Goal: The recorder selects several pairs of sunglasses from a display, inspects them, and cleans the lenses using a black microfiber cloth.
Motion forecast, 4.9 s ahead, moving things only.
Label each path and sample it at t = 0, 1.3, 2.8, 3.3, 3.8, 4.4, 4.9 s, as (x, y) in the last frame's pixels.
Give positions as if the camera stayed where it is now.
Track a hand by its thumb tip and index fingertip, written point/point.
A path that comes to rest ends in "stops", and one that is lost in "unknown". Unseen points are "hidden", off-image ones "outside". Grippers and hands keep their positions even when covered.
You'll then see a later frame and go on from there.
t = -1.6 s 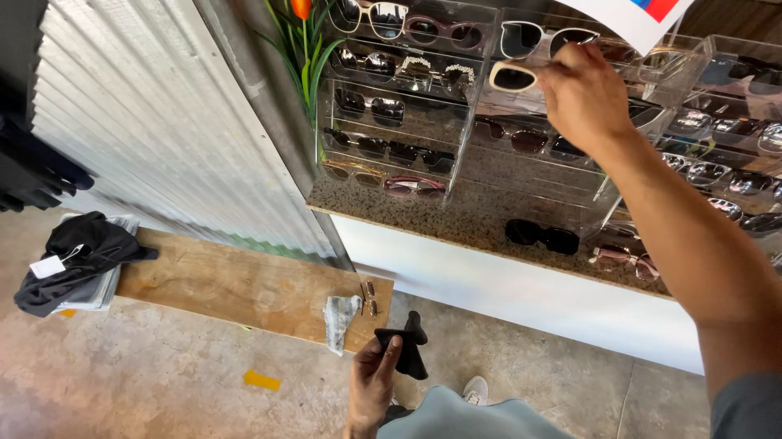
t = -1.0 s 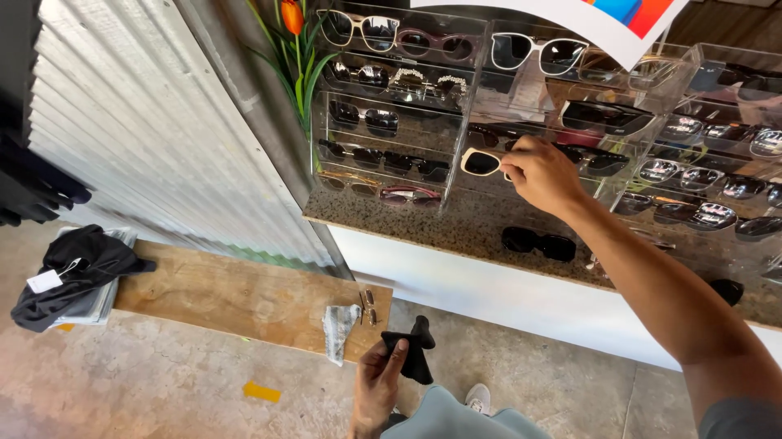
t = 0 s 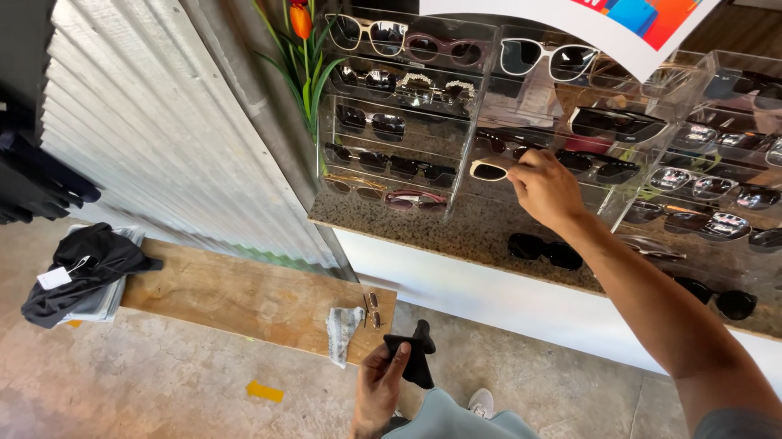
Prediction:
narrow cream cat-eye sunglasses: (508, 174) (503, 178) (502, 192) stops
round beige-framed sunglasses: (365, 34) (365, 34) (365, 34) (371, 41) (379, 26) (399, 218) (425, 322)
black microfiber cloth: (414, 356) (414, 356) (405, 361) (385, 371) (370, 378) (367, 327) (404, 334)
right hand: (511, 180)/(512, 180) (511, 182)/(506, 181) (389, 352)/(362, 332) (388, 29)/(386, 13) (393, 26)/(393, 24) (427, 225)/(418, 208) (443, 327)/(435, 327)

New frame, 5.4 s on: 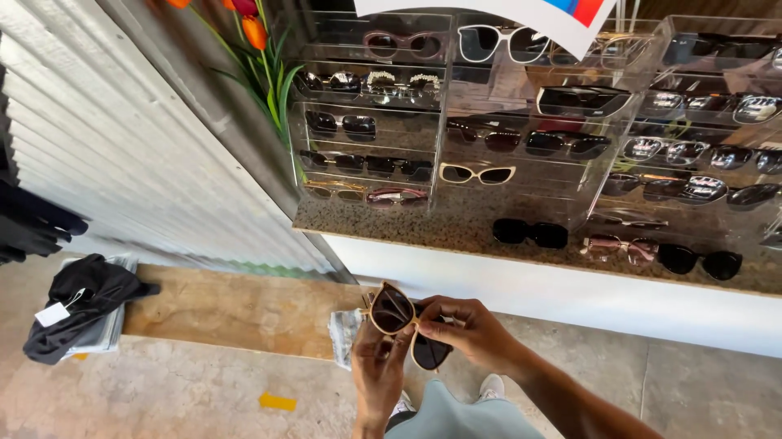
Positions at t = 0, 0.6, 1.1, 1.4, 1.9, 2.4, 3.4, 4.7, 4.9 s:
round beige-framed sunglasses: (411, 326) (382, 331) (357, 322) (350, 328) (371, 334) (374, 344) (385, 352) (355, 291) (350, 293)
black microfiber cloth: (413, 320) (418, 301) (442, 330) (435, 323) (392, 269) (382, 287) (380, 298) (383, 337) (380, 359)
left hand: (410, 325)/(404, 310) (382, 332)/(391, 322) (358, 321)/(366, 307) (346, 322)/(356, 315) (375, 319)/(384, 305) (379, 333)/(389, 336) (392, 336)/(398, 343) (362, 298)/(374, 287) (354, 291)/(364, 281)
right hand: (424, 327)/(416, 331) (429, 305)/(424, 291) (455, 309)/(432, 315) (449, 312)/(436, 314) (402, 291)/(398, 287) (395, 317)/(382, 306) (391, 318)/(379, 299) (406, 338)/(388, 316) (402, 358)/(382, 337)

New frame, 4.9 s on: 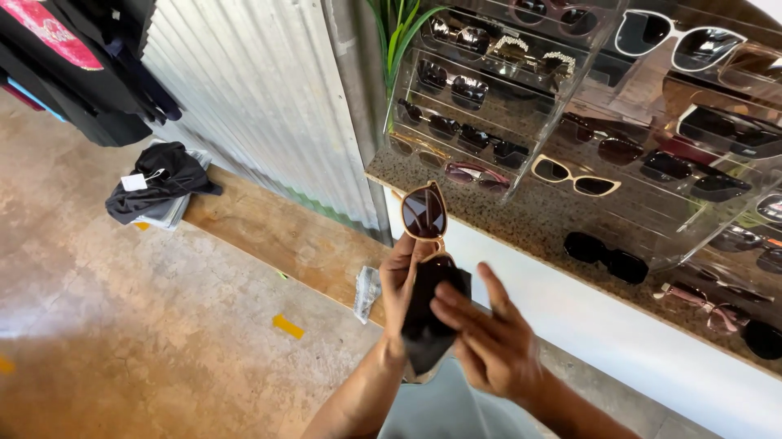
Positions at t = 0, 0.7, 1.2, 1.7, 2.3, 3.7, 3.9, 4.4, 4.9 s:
round beige-framed sunglasses: (429, 240) (422, 239) (427, 238) (424, 247) (470, 271) (456, 245) (449, 234) (461, 254) (443, 266)
black microfiber cloth: (433, 313) (430, 307) (425, 296) (434, 313) (487, 254) (462, 269) (455, 281) (463, 298) (528, 219)
left hand: (425, 242)/(439, 236) (417, 241)/(427, 230) (436, 260)/(437, 233) (423, 249)/(431, 236) (462, 266)/(473, 241) (440, 247)/(445, 218) (432, 240)/(435, 213) (444, 253)/(455, 228) (437, 258)/(448, 259)
right hand: (454, 321)/(443, 294) (452, 319)/(439, 290) (446, 311)/(434, 280) (456, 322)/(446, 292) (500, 263)/(498, 225) (483, 286)/(468, 267) (470, 310)/(456, 281) (486, 292)/(478, 263) (565, 224)/(554, 209)

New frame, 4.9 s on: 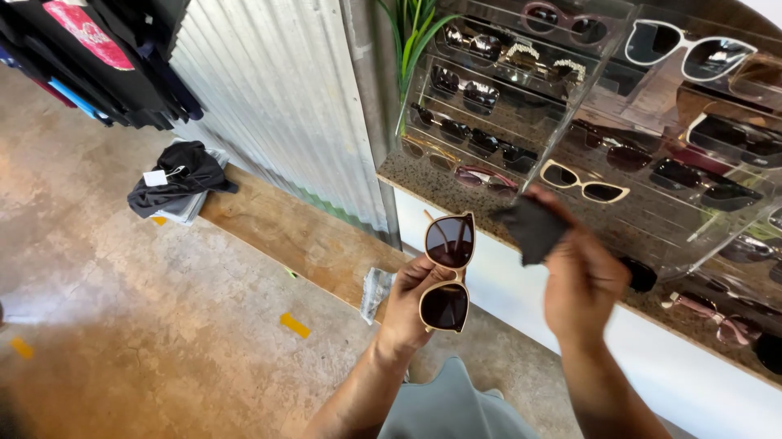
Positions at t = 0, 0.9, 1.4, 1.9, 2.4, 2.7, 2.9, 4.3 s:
round beige-framed sunglasses: (448, 273) (292, 283) (359, 304) (382, 284) (370, 256) (370, 255) (377, 260) (451, 266)
black microfiber cloth: (533, 228) (460, 348) (447, 220) (411, 231) (401, 308) (398, 315) (406, 297) (504, 228)
left hand: (443, 265)/(453, 266) (289, 277)/(304, 248) (359, 298)/(367, 291) (384, 272)/(394, 264) (365, 255)/(374, 235) (367, 254)/(375, 235) (371, 253)/(372, 225) (384, 251)/(387, 232)
right hand: (569, 234)/(559, 220) (474, 326)/(457, 328) (473, 267)/(464, 261) (433, 274)/(414, 273) (398, 347)/(393, 326) (403, 345)/(394, 324) (412, 321)/(401, 298) (491, 245)/(494, 236)

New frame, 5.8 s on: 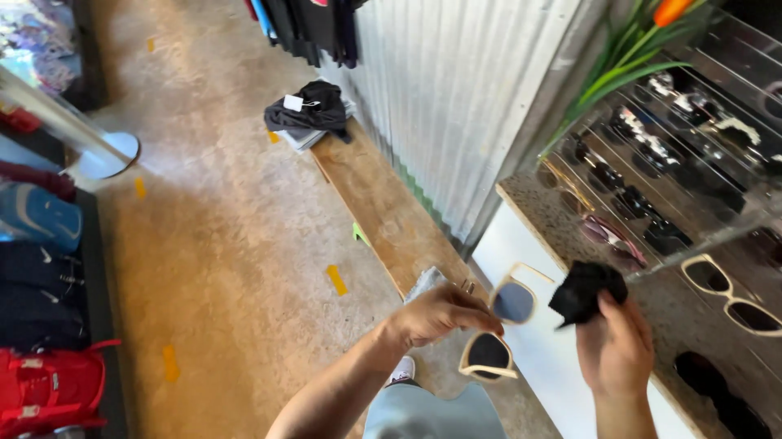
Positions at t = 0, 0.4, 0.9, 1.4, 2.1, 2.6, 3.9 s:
round beige-framed sunglasses: (502, 327) (477, 292) (502, 314) (502, 304) (508, 299) (530, 279) (555, 271)
black microfiber cloth: (585, 291) (554, 314) (514, 273) (544, 282) (515, 284) (541, 311) (527, 332)
left hand: (489, 329)/(497, 330) (469, 291)/(474, 295) (491, 317)/(500, 315) (494, 310)/(505, 304) (496, 304)/(506, 300) (505, 283)/(512, 274) (545, 276)/(557, 265)
right hand: (600, 304)/(591, 285) (582, 312)/(555, 301) (527, 302)/(525, 260) (563, 305)/(538, 275) (525, 309)/(510, 297) (570, 305)/(572, 243) (553, 342)/(538, 306)

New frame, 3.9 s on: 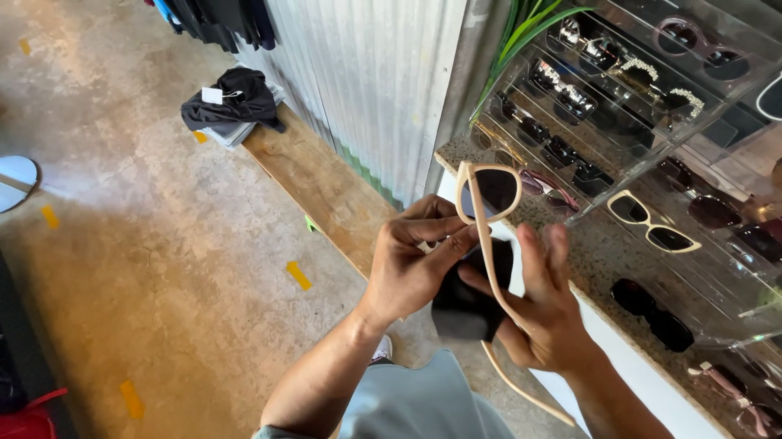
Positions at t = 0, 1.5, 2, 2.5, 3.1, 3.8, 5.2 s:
round beige-framed sunglasses: (485, 229) (462, 222) (474, 225) (477, 224) (496, 227) (475, 253) (488, 215)
black microfiber cloth: (472, 293) (472, 280) (468, 273) (568, 260) (501, 271) (468, 297) (498, 270)
left hand: (476, 236)/(486, 223) (452, 230)/(465, 219) (460, 232)/(471, 220) (467, 232)/(469, 221) (481, 236)/(482, 223) (475, 250)/(481, 233) (480, 235)/(483, 221)
right hand: (497, 296)/(478, 266) (481, 291)/(468, 262) (487, 277)/(472, 248) (595, 256)/(576, 232) (502, 276)/(501, 253) (497, 272)/(479, 276) (500, 265)/(514, 237)

